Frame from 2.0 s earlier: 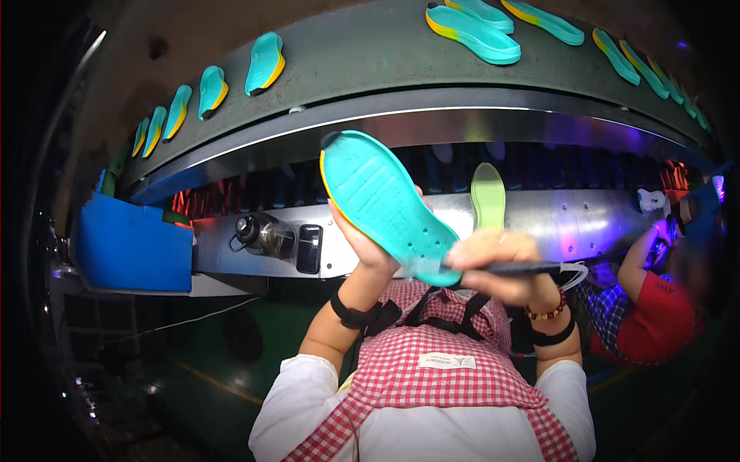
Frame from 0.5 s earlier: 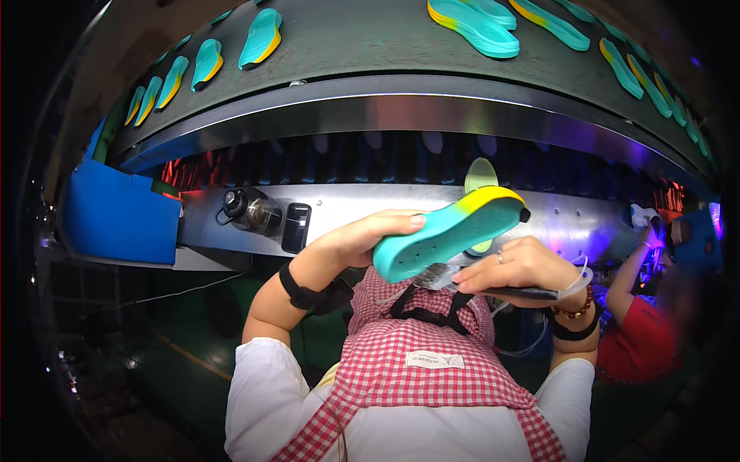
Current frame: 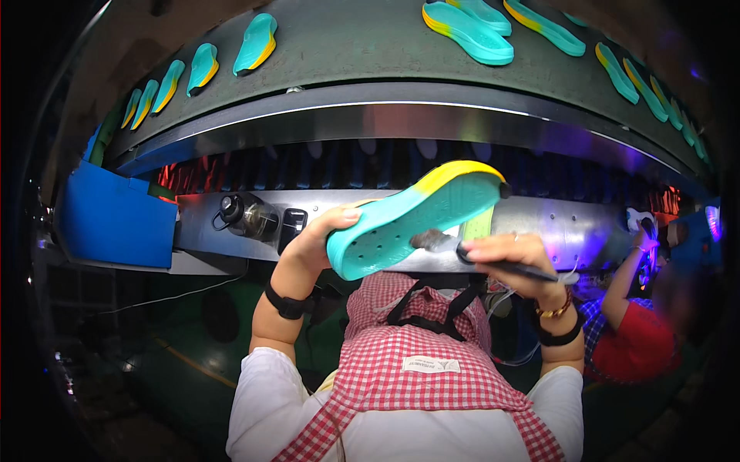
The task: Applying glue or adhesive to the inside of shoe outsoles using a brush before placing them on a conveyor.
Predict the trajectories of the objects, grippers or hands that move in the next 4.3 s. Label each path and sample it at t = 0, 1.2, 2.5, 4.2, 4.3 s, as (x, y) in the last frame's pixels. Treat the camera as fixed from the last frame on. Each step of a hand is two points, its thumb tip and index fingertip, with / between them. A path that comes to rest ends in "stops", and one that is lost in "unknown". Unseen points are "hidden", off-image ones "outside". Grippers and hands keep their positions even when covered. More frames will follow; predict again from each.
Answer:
black-handled glue brush: (486, 259) (460, 264) (461, 286) (498, 221) (491, 231)
teal and yellow outsole: (416, 219) (365, 203) (408, 145) (443, 229) (440, 226)
left hand: (353, 215)/(399, 212) (303, 189)/(380, 162) (352, 176)/(390, 153) (411, 217)/(434, 212) (414, 215)/(436, 210)
right hand: (483, 271)/(477, 259) (447, 285)/(441, 269) (443, 294)/(436, 281) (489, 219)/(487, 208) (485, 222)/(484, 212)

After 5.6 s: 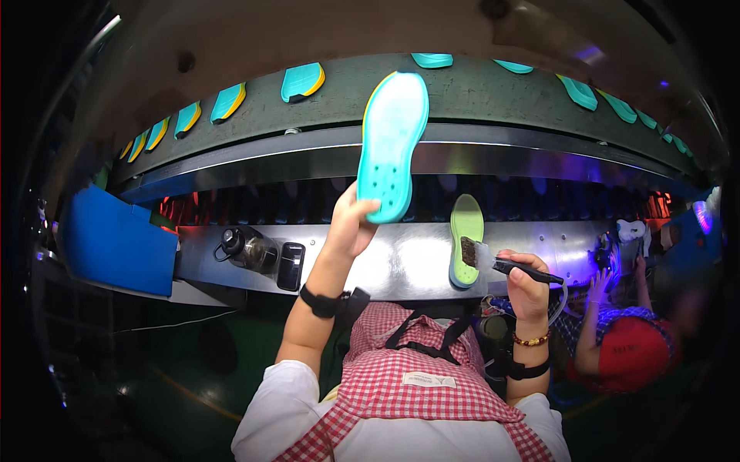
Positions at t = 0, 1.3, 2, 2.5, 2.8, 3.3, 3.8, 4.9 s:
black-handled glue brush: (509, 267) (446, 264) (462, 305) (460, 306) (466, 297) (471, 301) (484, 314) (439, 311)
teal and yellow outsole: (391, 146) (415, 265) (387, 231) (374, 220) (378, 216) (445, 217) (447, 272) (393, 247)
left hand: (375, 199)/(378, 174) (369, 237)/(425, 230) (334, 221)/(404, 208) (310, 218)/(386, 193) (307, 215)/(384, 188) (385, 249)/(425, 229) (420, 263)/(436, 269) (337, 225)/(389, 213)
right hand: (513, 274)/(512, 257) (432, 269)/(426, 257) (445, 312)/(439, 301) (448, 320)/(442, 309) (458, 309)/(451, 295) (462, 317)/(452, 302) (477, 325)/(463, 319) (434, 313)/(431, 306)

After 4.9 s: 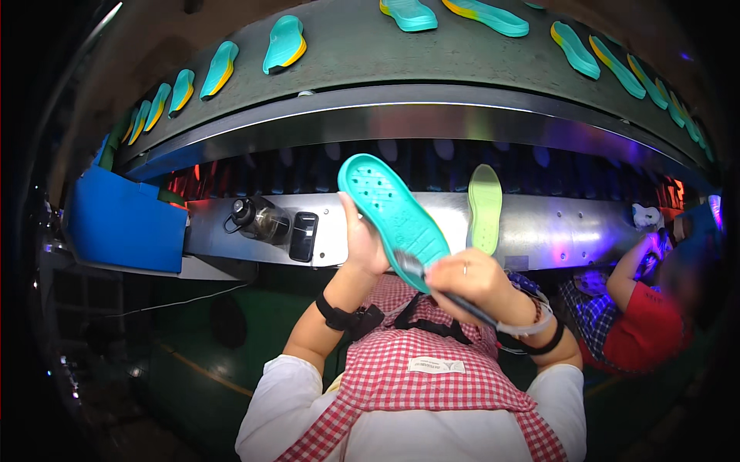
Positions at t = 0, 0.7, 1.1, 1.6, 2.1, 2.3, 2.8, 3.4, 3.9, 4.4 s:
black-handled glue brush: (445, 291) (479, 290) (463, 260) (474, 268) (483, 288) (489, 287) (518, 269) (488, 248) (507, 228) (532, 257)
teal and yellow outsole: (395, 222) (374, 207) (407, 172) (414, 156) (476, 221) (475, 239) (457, 243) (464, 214) (454, 216) (442, 187)
left hand: (338, 196)/(394, 182) (298, 190)/(373, 154) (354, 201)/(414, 174) (352, 192)/(410, 168) (427, 210)/(460, 211) (446, 225)/(467, 230) (437, 233)/(454, 228) (428, 212)/(453, 210) (428, 213)/(450, 212) (398, 185)/(427, 177)
right hand: (440, 292)/(436, 286) (473, 299)/(465, 285) (464, 266)/(458, 252) (467, 273)/(461, 260) (481, 299)/(468, 291) (491, 296)/(475, 293) (511, 284)/(497, 277) (484, 250)/(476, 244) (502, 225)/(501, 218) (536, 257)/(526, 249)

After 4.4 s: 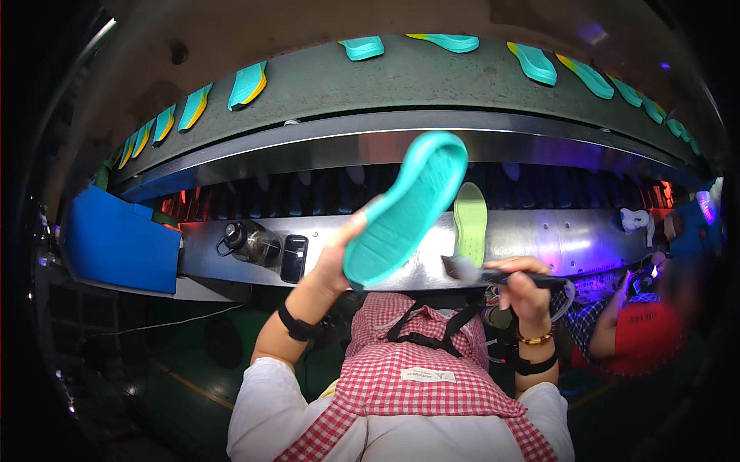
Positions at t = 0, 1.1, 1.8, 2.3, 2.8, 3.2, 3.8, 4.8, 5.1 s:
black-handled glue brush: (503, 276) (505, 263) (526, 242) (488, 231) (429, 222) (460, 243) (477, 243) (456, 264) (462, 284)
teal and yellow outsole: (363, 47) hidden (429, 93) (396, 233) (420, 242) (408, 246) (417, 238) (406, 179) (444, 203)
left hand: (359, 210)/(393, 199) (408, 41)/(406, 41) (408, 113)/(395, 111) (364, 213)/(413, 216) (379, 223)/(425, 216) (365, 222)/(415, 221) (367, 211)/(422, 203) (362, 213)/(414, 197) (396, 219)/(428, 211)
right hand: (507, 276)/(496, 269) (513, 263)/(505, 257) (524, 247)/(527, 233) (490, 233)/(484, 218) (423, 226)/(423, 215) (443, 259)/(439, 244) (461, 263)/(455, 249) (457, 270)/(450, 256) (454, 297)/(444, 280)

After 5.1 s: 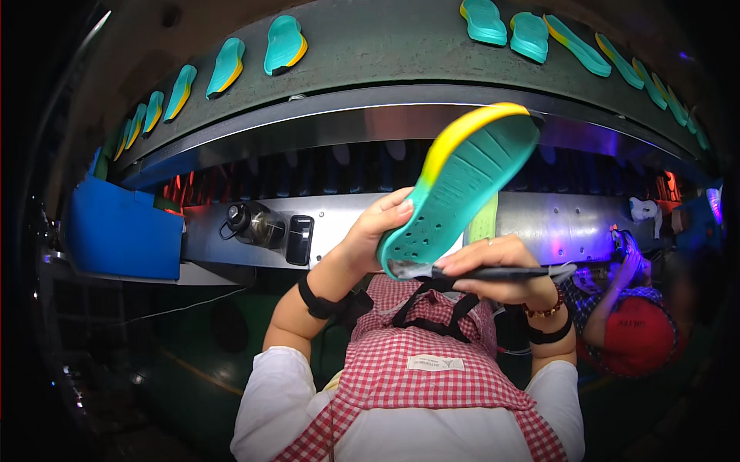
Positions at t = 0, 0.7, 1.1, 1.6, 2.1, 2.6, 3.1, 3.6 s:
black-handled glue brush: (474, 273) (504, 281) (493, 280) (457, 309) (470, 268) (461, 257) (472, 271) (478, 296)
teal and yellow outsole: (458, 188) (431, 240) (381, 211) (385, 218) (378, 196) (401, 162) (417, 154) (466, 231)
left hand: (406, 204)/(439, 194) (394, 221)/(424, 224) (320, 184)/(385, 178) (336, 190)/(405, 177) (313, 183)/(390, 152) (348, 191)/(413, 165) (354, 181)/(410, 164) (431, 215)/(455, 223)
right hand: (465, 286)/(456, 268) (497, 288)/(486, 277) (489, 291)/(488, 272) (449, 299)/(443, 291) (466, 277)/(463, 261) (465, 265)/(458, 250) (465, 276)/(459, 264) (478, 305)/(463, 298)

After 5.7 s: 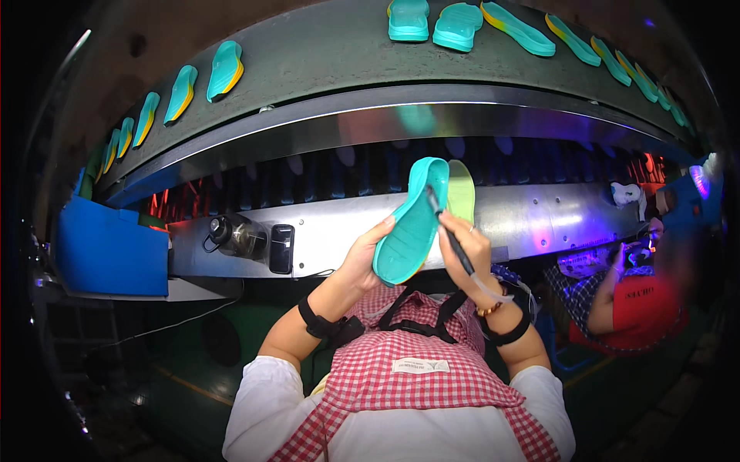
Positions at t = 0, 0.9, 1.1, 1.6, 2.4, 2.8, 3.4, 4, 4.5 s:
black-handled glue brush: (451, 234) (550, 266) (555, 275) (544, 246) (551, 255) (545, 231) (467, 229) (424, 258) (452, 274)
teal and yellow outsole: (413, 222) (283, 50) stops
teal and yellow outsole: (408, 21) (408, 21) (408, 21) (408, 21) (418, 27) (407, 93) (421, 238) (384, 223) (403, 232)
light green outsole: (460, 196) (452, 204) (454, 215) (468, 222) stops
left hand: (389, 218)/(412, 214) (448, 254)/(446, 235) (448, 272)/(452, 258) (445, 174)/(455, 150) (413, 54)/(404, 42) (362, 117)/(354, 111) (365, 214)/(433, 212) (347, 210)/(396, 198) (353, 202)/(417, 194)
right hand: (446, 230)/(445, 219) (574, 281)/(567, 267) (576, 286)/(569, 274) (564, 249)/(555, 238) (560, 266)/(562, 254) (551, 242)/(554, 223) (466, 233)/(458, 219) (421, 265)/(415, 251) (437, 276)/(429, 260)

